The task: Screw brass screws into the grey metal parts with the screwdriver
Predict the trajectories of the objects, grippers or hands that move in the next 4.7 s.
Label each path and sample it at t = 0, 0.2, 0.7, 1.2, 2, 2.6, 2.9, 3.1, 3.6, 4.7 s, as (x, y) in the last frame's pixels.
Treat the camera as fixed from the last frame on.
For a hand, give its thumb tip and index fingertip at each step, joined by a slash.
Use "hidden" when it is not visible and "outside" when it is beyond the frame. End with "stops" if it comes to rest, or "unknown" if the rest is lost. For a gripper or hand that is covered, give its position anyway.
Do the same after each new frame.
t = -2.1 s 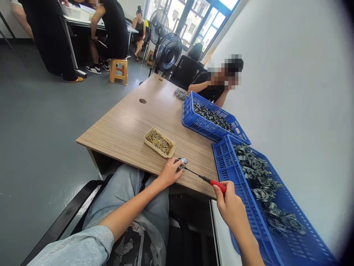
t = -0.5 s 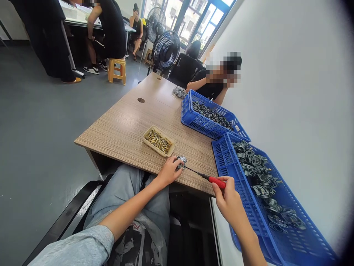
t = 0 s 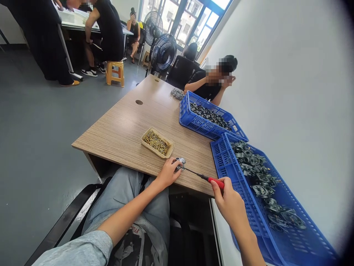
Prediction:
red-handled screwdriver: (204, 177) (204, 177) (204, 177) (204, 176) (204, 177) (204, 177) (207, 177) (205, 177) (208, 170) hidden
right hand: (213, 182)/(216, 183) (213, 183)/(215, 182) (212, 183)/(216, 182) (213, 183)/(216, 183) (213, 183)/(216, 185) (214, 183)/(216, 184) (214, 182)/(216, 185) (214, 181)/(215, 181) (221, 174)/(215, 178) (176, 151)/(179, 159)

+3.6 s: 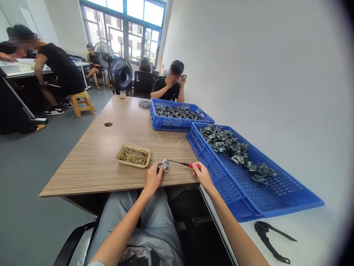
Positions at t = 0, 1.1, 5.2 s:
red-handled screwdriver: (184, 163) hidden (179, 169)
left hand: (163, 166)/(165, 165) (157, 166)/(158, 162) (160, 175)/(161, 170)
right hand: (193, 163)/(193, 168) (153, 158)/(160, 164) unknown

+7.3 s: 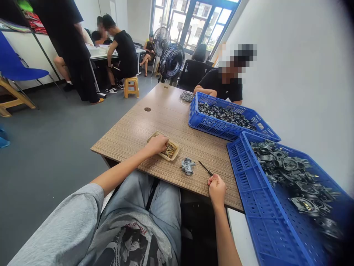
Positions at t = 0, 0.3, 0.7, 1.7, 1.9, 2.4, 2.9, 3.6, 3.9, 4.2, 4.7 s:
red-handled screwdriver: (211, 174) (210, 174) (210, 173) (211, 174) (211, 174) (213, 178) (217, 174) (213, 189) (210, 188) (209, 187) (201, 185)
grey metal part: (188, 166) (188, 166) (188, 166) (189, 167) (190, 168) (193, 172) (191, 169) stops
brass screw: hidden (167, 142) (185, 158) hidden hidden hidden hidden hidden hidden hidden hidden
left hand: (164, 145)/(166, 146) (165, 142)/(167, 142) (182, 161)/(183, 163) (187, 164)/(190, 165) (185, 167)/(188, 169) (191, 173)/(192, 171) (193, 174)/(193, 172) (189, 173)/(192, 171) stops
right hand: (214, 174)/(210, 182) (215, 173)/(210, 182) (214, 173)/(210, 182) (215, 173)/(210, 182) (215, 173)/(210, 182) (223, 180)/(220, 177) (218, 180)/(220, 179) (224, 204)/(221, 194) (221, 201)/(217, 191) (219, 200)/(214, 188) (220, 206)/(204, 185)

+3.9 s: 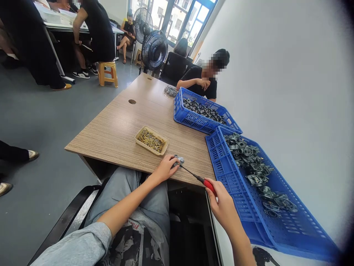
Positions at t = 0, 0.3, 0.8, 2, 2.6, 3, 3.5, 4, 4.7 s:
red-handled screwdriver: (200, 178) (199, 178) (193, 176) (192, 178) (195, 177) (195, 177) (196, 177) stops
right hand: (207, 187)/(204, 180) (207, 187)/(202, 177) (207, 192)/(194, 176) (202, 190)/(195, 176) (204, 189)/(198, 176) (204, 189)/(197, 175) (201, 185)/(200, 178) (205, 183)/(208, 184) (206, 184)/(208, 183)

